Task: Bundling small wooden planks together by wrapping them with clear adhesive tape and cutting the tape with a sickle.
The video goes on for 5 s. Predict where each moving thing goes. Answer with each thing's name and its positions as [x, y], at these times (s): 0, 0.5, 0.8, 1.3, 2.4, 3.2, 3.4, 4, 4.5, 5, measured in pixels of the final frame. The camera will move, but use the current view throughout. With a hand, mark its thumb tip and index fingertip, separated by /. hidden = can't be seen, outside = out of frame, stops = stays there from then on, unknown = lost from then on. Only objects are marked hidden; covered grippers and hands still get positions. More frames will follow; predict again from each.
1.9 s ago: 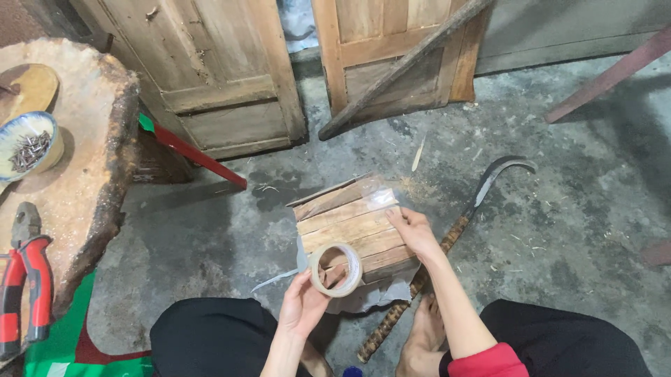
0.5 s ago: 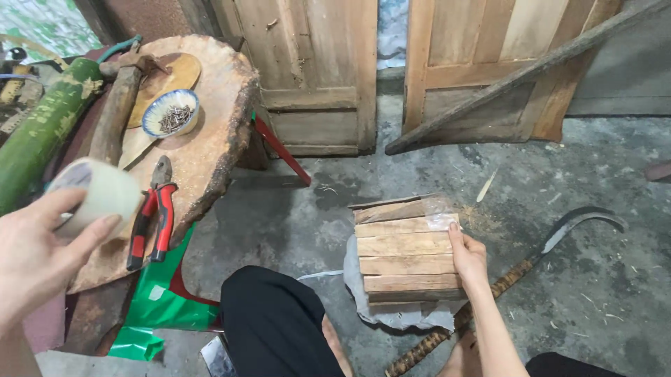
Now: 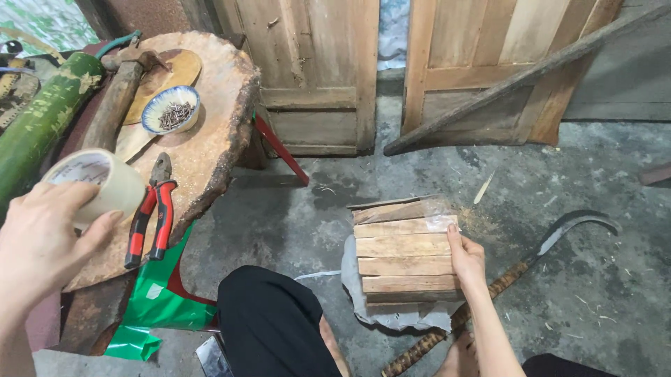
roll of clear adhesive tape: [96, 186] [125, 194] stops
left hand: [114, 219]/[97, 204] [131, 213]/[145, 210] [356, 252]/[350, 234] [368, 222]/[370, 229] [365, 224]/[368, 229] [366, 226]/[369, 229] [366, 227]/[369, 229] [365, 231]/[369, 235] [367, 234]/[373, 235] [361, 236]/[366, 239]
right hand: [450, 228]/[441, 240] [450, 226]/[441, 240] [449, 224]/[441, 240] [473, 209]/[471, 220] [433, 258]/[452, 231] [439, 252]/[458, 231] [469, 240]/[457, 237] [440, 213]/[455, 207] [469, 212]/[465, 221] [443, 207]/[446, 215]

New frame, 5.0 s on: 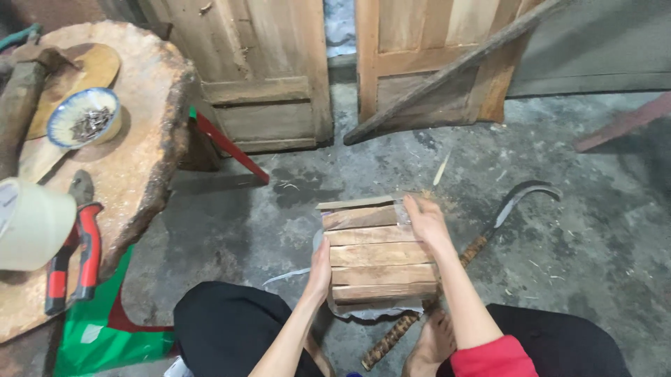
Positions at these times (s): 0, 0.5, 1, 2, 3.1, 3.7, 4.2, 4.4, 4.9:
left hand: [327, 234]/[333, 236] [344, 239]/[352, 235] [301, 215]/[327, 234] [311, 222]/[330, 226] [318, 214]/[330, 209] stops
right hand: [405, 194]/[409, 201] [442, 221]/[434, 225] [423, 235]/[415, 240] [434, 232]/[413, 231] [445, 235]/[431, 237] [442, 233]/[428, 239] [439, 224]/[430, 226] [442, 229]/[435, 225] [442, 232]/[435, 227]

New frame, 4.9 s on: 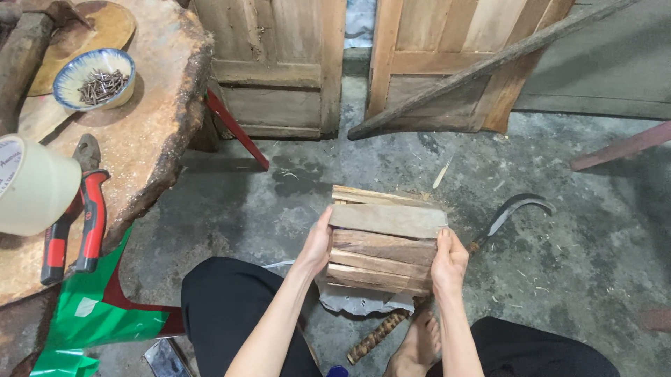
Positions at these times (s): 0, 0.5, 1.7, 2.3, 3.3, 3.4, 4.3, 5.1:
bundle of small wooden planks: [385, 241] [388, 242] [381, 244] [384, 246] [396, 232] [394, 231] [390, 237] [388, 245]
left hand: [332, 203]/[343, 204] [335, 208]/[338, 212] [329, 207]/[338, 215] [330, 203]/[336, 220] [332, 213]/[347, 227] [337, 212]/[350, 220] [337, 186]/[354, 201] [347, 203]/[353, 212]
right hand: [446, 235]/[439, 230] [448, 234]/[439, 231] [431, 225]/[426, 220] [440, 223]/[430, 216] [341, 256]/[355, 197] [347, 267]/[349, 196] [339, 277]/[337, 213] [340, 283]/[339, 220]

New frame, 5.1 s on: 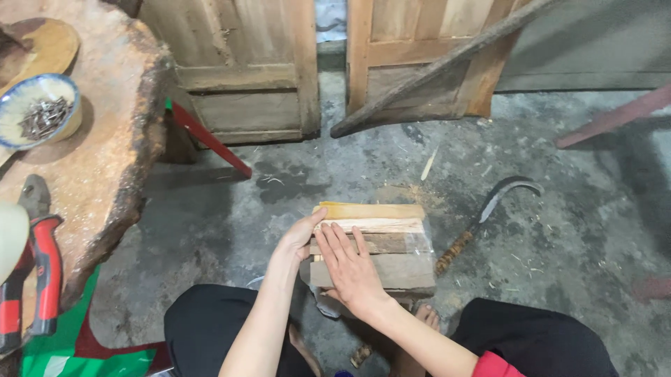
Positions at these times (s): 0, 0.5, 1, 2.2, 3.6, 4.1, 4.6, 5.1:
bundle of small wooden planks: [372, 250] [374, 251] [371, 251] [365, 270] [368, 273] [373, 272] [372, 245] [370, 245]
left hand: [327, 209]/[334, 218] [326, 211]/[333, 217] [327, 214]/[336, 218] [333, 236]/[333, 241] [336, 237]/[337, 238] [328, 217]/[342, 234] [345, 212]/[347, 212] [341, 208]/[344, 205]
right hand: [326, 294]/[318, 232] [328, 295]/[320, 233] [324, 296]/[318, 236] [401, 267]/[416, 245] [413, 271]/[410, 266] [420, 270]/[413, 266] [404, 273]/[395, 256] [395, 278]/[387, 261]

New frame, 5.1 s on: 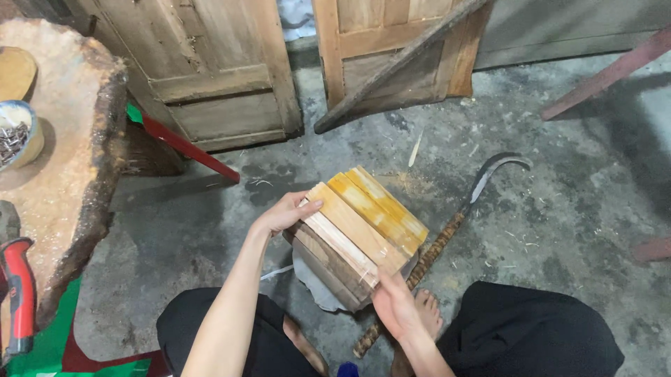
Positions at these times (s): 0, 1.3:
left hand: [322, 203]/[327, 200] [312, 204]/[310, 205]
right hand: [381, 268]/[374, 251] [414, 246]/[421, 219]

